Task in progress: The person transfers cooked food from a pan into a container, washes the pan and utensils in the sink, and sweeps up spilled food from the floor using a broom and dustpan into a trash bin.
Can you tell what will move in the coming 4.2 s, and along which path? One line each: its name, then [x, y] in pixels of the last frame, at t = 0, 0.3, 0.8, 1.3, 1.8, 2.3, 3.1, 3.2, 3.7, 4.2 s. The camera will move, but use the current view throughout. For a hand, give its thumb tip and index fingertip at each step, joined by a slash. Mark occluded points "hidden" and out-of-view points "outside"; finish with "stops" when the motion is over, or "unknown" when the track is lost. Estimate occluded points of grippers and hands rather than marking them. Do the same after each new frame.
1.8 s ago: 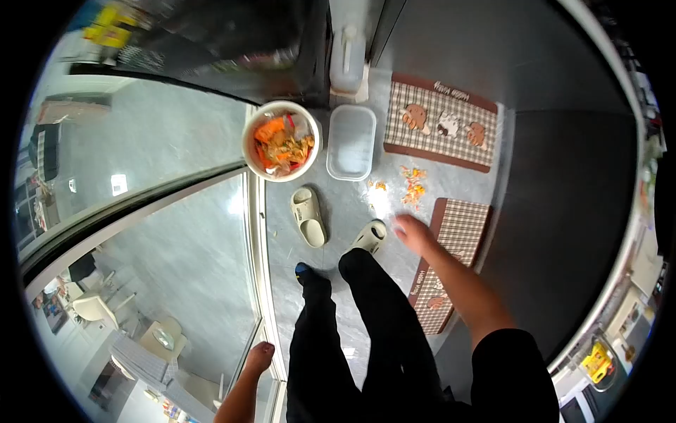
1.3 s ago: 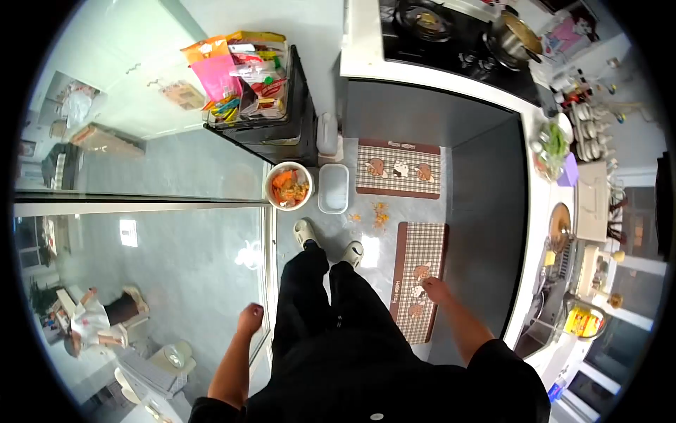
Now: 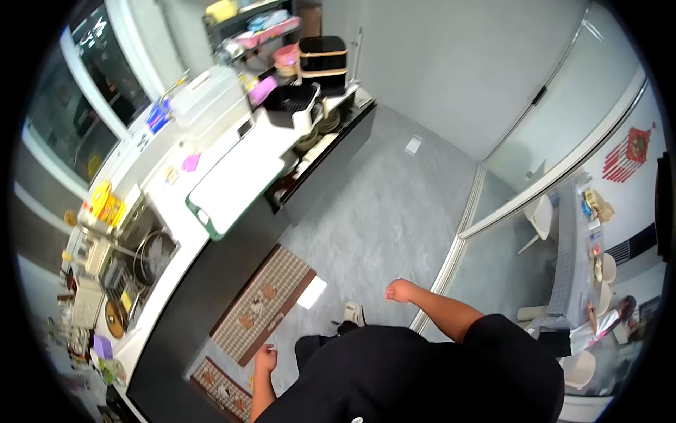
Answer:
white long-handled dustpan: hidden [359, 96] [359, 96] [359, 96] [359, 96] [359, 96] [371, 86] [376, 91] [396, 154] [366, 229]
white broom: hidden [354, 69] [354, 69] [354, 69] [354, 69] [355, 70] [385, 67] [391, 72] [423, 128] [408, 200]
left hand: [276, 350]/[272, 347] [296, 301]/[294, 297] [397, 114]/[396, 114] [394, 71]/[391, 68] [357, 43]/[356, 37] [357, 47]/[357, 47] [398, 43]/[395, 42] [406, 46]/[403, 44] [440, 95]/[438, 95] [432, 159]/[430, 163]
right hand: [385, 295]/[388, 295] [400, 211]/[401, 213] [468, 239]/[470, 248] [468, 125]/[470, 128] [442, 93]/[442, 96] [434, 69]/[434, 72] [415, 46]/[413, 49] [413, 42]/[411, 46] [438, 87]/[438, 92] [437, 153]/[438, 155]

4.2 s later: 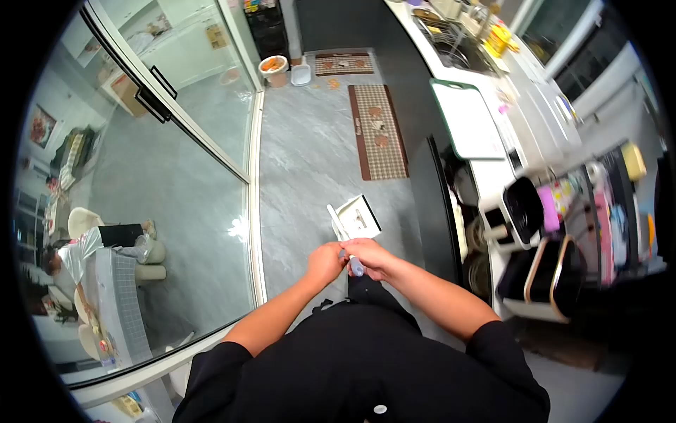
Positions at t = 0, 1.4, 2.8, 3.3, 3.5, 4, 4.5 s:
white long-handled dustpan: [358, 219] [295, 118] [304, 96] [301, 101] [300, 103] [291, 110] [275, 132]
white broom: [340, 227] [338, 59] [324, 78] [320, 93] [319, 83] [309, 91] [285, 92]
left hand: [346, 257]/[345, 250] [274, 72]/[273, 71] [282, 46]/[282, 47] [279, 51]/[279, 52] [276, 55]/[276, 56] [271, 64]/[270, 65] [255, 83]/[254, 84]
right hand: [345, 247]/[341, 250] [343, 45]/[344, 47] [339, 57]/[339, 59] [326, 70]/[326, 73] [330, 63]/[330, 65] [320, 67]/[320, 69] [296, 71]/[296, 72]

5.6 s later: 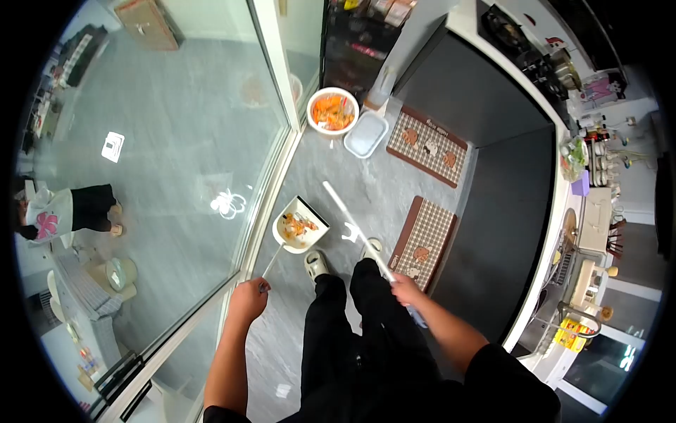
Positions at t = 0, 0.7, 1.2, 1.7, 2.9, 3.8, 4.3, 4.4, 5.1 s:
white long-handled dustpan: [299, 225] [401, 80] [436, 110] [421, 119] [293, 160] [299, 171] [332, 192] [344, 196] [403, 154]
white broom: [352, 222] [483, 249] [481, 225] [464, 183] [315, 183] [320, 204] [370, 247] [374, 257] [497, 178]
left hand: [264, 291]/[266, 288] [359, 180]/[357, 181] [401, 187]/[399, 181] [371, 210]/[367, 207] [290, 226]/[287, 234] [305, 257]/[300, 263] [373, 308]/[355, 314] [386, 319]/[366, 322] [423, 265]/[421, 257]
right hand: [394, 285]/[387, 278] [490, 302]/[486, 302] [494, 282]/[488, 275] [484, 221]/[476, 219] [348, 131]/[352, 138] [349, 193]/[351, 200] [334, 284]/[336, 303] [349, 288]/[350, 299] [503, 207]/[511, 209]

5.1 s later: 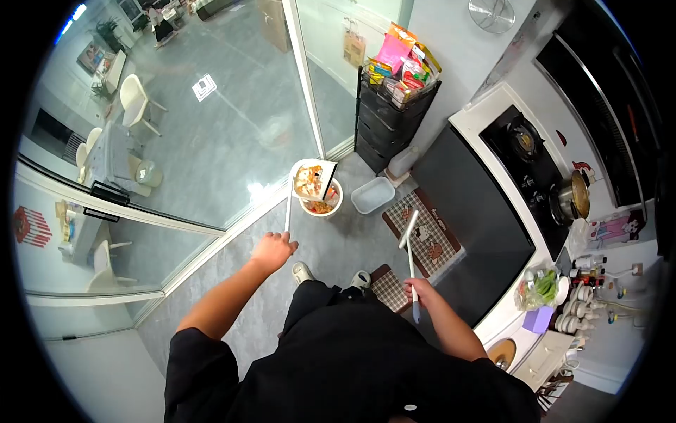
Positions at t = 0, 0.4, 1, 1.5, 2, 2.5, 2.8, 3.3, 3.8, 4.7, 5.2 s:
white long-handled dustpan: [312, 180] [314, 188] [301, 186] [295, 178] [294, 176] [297, 177] [298, 177] [290, 176] [290, 181] [293, 177] [279, 177]
white broom: [410, 252] [413, 271] [336, 205] [322, 209] [324, 203] [326, 206] [335, 215] [326, 197] [328, 202] [331, 202] [343, 215]
left hand: [288, 252]/[290, 246] [281, 274]/[278, 274] [288, 262]/[284, 262] [281, 252]/[278, 252] [281, 251]/[278, 251] [283, 252]/[279, 251] [279, 252]/[276, 251] [279, 249]/[276, 249] [278, 248]/[277, 247] [271, 242]/[269, 241] [247, 245]/[249, 242]
right hand: [405, 280]/[411, 285] [413, 295]/[414, 300] [354, 237]/[357, 236] [339, 246]/[341, 245] [343, 245]/[346, 240] [347, 246]/[350, 237] [358, 250]/[361, 242] [348, 242]/[350, 236] [344, 246]/[346, 242] [351, 247]/[353, 244] [365, 257]/[367, 254]

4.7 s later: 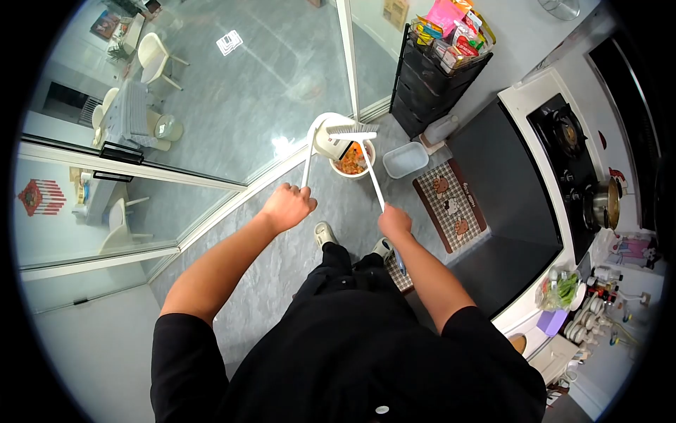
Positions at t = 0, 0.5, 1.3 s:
white long-handled dustpan: [333, 135] [317, 134] [299, 123]
white broom: [370, 166] [382, 182] [368, 175]
left hand: [301, 208]/[300, 206] [275, 209]/[277, 206] [255, 193]/[256, 192]
right hand: [388, 217]/[389, 213] [402, 230]/[403, 226] [389, 225]/[392, 221]

